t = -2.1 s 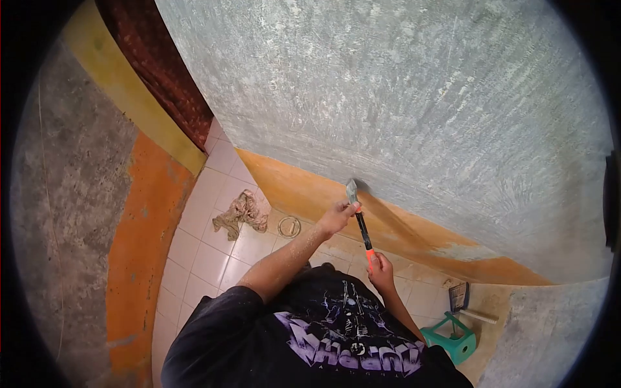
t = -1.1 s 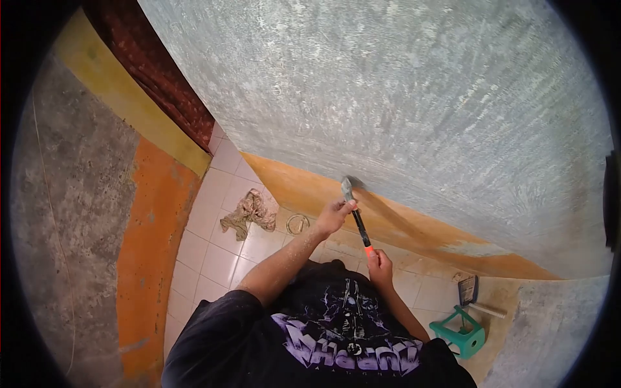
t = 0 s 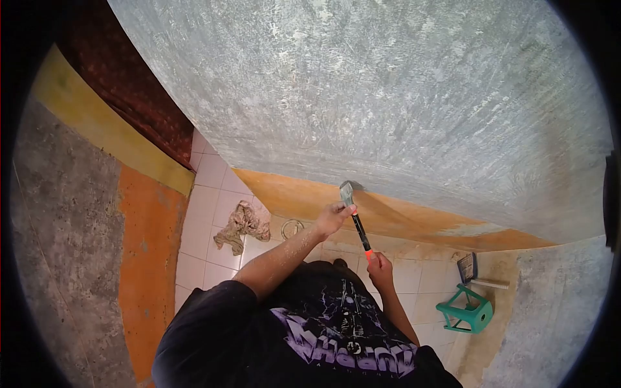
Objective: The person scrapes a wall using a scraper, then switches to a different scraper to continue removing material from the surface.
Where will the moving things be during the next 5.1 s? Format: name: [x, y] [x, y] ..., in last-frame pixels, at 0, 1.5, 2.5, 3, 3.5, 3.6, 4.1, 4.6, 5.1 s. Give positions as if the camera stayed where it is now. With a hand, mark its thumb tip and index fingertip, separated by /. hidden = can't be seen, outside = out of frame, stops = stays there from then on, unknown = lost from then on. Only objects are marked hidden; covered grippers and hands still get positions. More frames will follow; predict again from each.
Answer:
long scraper with black and orange handle: [358, 226] [361, 225] [344, 219] [333, 216] [319, 214] [327, 217] [297, 209] [269, 199] [285, 232]
left hand: [355, 207]/[357, 211] [355, 208]/[357, 211] [333, 202]/[336, 206] [323, 198]/[327, 202] [309, 196]/[314, 201] [315, 197]/[320, 201] [282, 189]/[290, 191] [249, 178]/[260, 179] [266, 213]/[277, 214]
right hand: [373, 254]/[369, 261] [375, 253]/[373, 258] [362, 246]/[362, 252] [354, 243]/[354, 249] [339, 243]/[339, 249] [343, 244]/[343, 251] [314, 236]/[316, 241] [287, 225]/[292, 230] [309, 261]/[314, 261]

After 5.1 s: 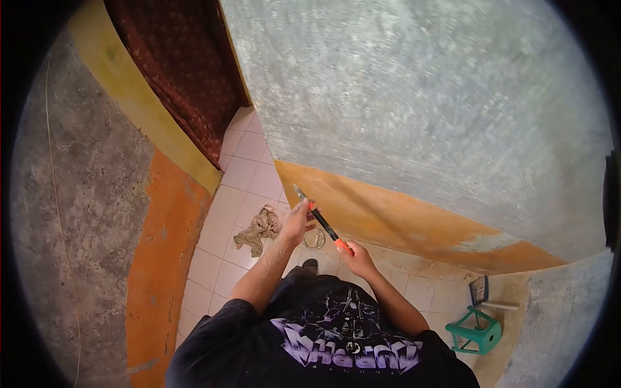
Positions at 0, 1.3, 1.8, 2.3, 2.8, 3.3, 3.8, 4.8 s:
long scraper with black and orange handle: [321, 220] [396, 225] [404, 212] [398, 215] [394, 218] [399, 217] [423, 202] [402, 201]
left hand: [306, 200]/[315, 203] [410, 197]/[406, 198] [421, 186]/[418, 189] [413, 190]/[411, 192] [406, 194]/[406, 200] [410, 191]/[412, 198] [419, 175]/[425, 189] [388, 175]/[396, 186]
right hand: [340, 249]/[344, 251] [393, 245]/[381, 262] [400, 233]/[383, 250] [395, 237]/[379, 253] [394, 238]/[376, 253] [393, 242]/[379, 254] [424, 236]/[428, 247] [414, 234]/[422, 244]

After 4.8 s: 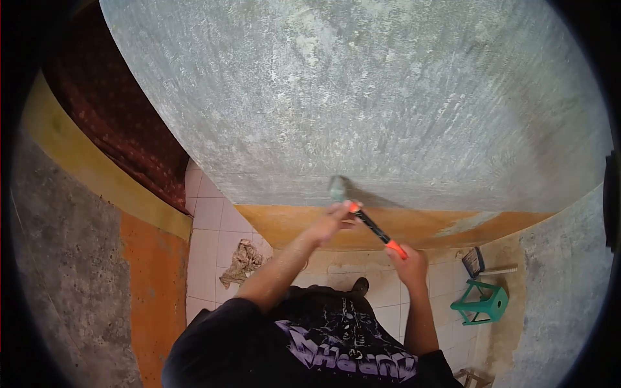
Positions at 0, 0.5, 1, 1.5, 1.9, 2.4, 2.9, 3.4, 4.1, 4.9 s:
long scraper with black and orange handle: [369, 222] [387, 227] [377, 230] [364, 234] [361, 235] [363, 230] [361, 235] [360, 234] [377, 240] [382, 233]
left hand: [348, 201]/[360, 208] [373, 206]/[382, 215] [367, 208]/[373, 218] [361, 211]/[362, 221] [361, 214]/[359, 223] [361, 207]/[365, 218] [357, 209]/[366, 220] [357, 208]/[364, 220] [384, 216]/[380, 223] [390, 207]/[387, 215]
right hand: [389, 251]/[400, 257] [402, 259]/[409, 262] [388, 262]/[391, 261] [372, 265]/[373, 264] [365, 266]/[365, 267] [364, 264]/[365, 262] [365, 268]/[368, 265] [364, 267]/[367, 266] [376, 267]/[365, 272] [380, 260]/[370, 266]

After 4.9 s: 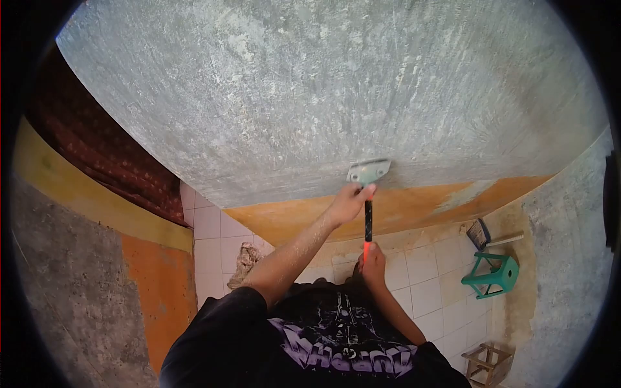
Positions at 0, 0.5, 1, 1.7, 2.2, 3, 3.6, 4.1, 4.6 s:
long scraper with black and orange handle: [369, 216] [357, 225] [379, 211] [422, 259] [436, 245] [485, 210] [492, 202] stops
left hand: [372, 189]/[371, 197] [356, 199]/[361, 211] [379, 182]/[383, 192] [405, 235]/[413, 240] [425, 216]/[432, 224] [486, 200]/[479, 199] [494, 192]/[488, 197] [496, 189]/[489, 196] [489, 191]/[484, 198]
right hand: [372, 244]/[363, 252] [366, 255]/[357, 264] [384, 238]/[375, 248] [436, 278]/[434, 283] [443, 264]/[439, 273] [496, 222]/[493, 231] [501, 214]/[502, 222] stops

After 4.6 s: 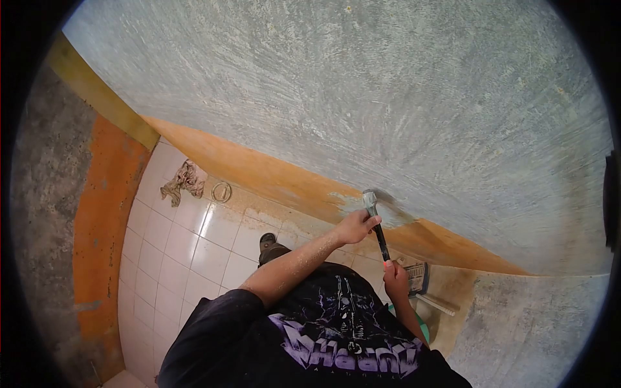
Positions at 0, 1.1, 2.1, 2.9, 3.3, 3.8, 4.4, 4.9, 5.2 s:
long scraper with black and orange handle: [378, 233] [365, 228] [325, 211] [317, 209] [318, 209] [310, 206] [256, 177] [250, 187] [279, 206]
left hand: [380, 219]/[372, 225] [363, 212]/[359, 216] [322, 193]/[322, 200] [313, 189]/[312, 198] [314, 188]/[315, 198] [306, 188]/[307, 197] [248, 158]/[255, 167] [243, 168]/[250, 177] [273, 189]/[278, 198]
right hand: [389, 262]/[387, 273] [376, 258]/[376, 271] [339, 243]/[342, 256] [331, 241]/[332, 255] [330, 241]/[333, 257] [321, 238]/[324, 255] [273, 204]/[282, 219] [260, 224]/[260, 229] [292, 244]/[290, 249]

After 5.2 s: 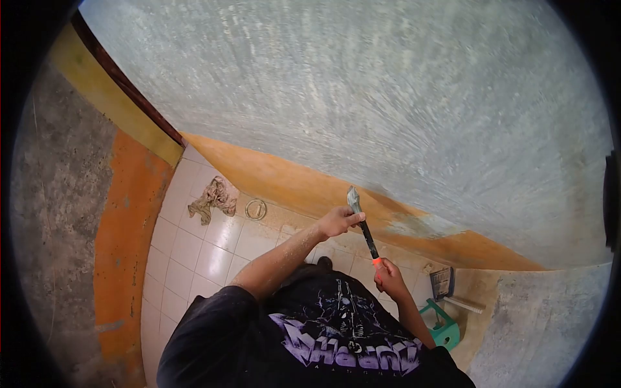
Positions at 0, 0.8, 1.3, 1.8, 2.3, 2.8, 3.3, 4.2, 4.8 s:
long scraper with black and orange handle: [365, 230] [401, 233] [398, 228] [394, 229] [398, 229] [397, 227] [383, 222] [385, 226] [339, 206]
left hand: [363, 216]/[361, 222] [400, 217]/[400, 223] [396, 213]/[397, 219] [391, 212]/[392, 218] [396, 213]/[398, 218] [392, 210]/[394, 216] [380, 206]/[381, 212] [382, 210]/[383, 217] [328, 185]/[335, 193]
right hand: [379, 263]/[374, 266] [412, 258]/[409, 269] [411, 255]/[410, 266] [405, 255]/[404, 266] [413, 257]/[412, 268] [413, 253]/[413, 263] [400, 250]/[400, 261] [397, 255]/[396, 267] [355, 231]/[356, 240]

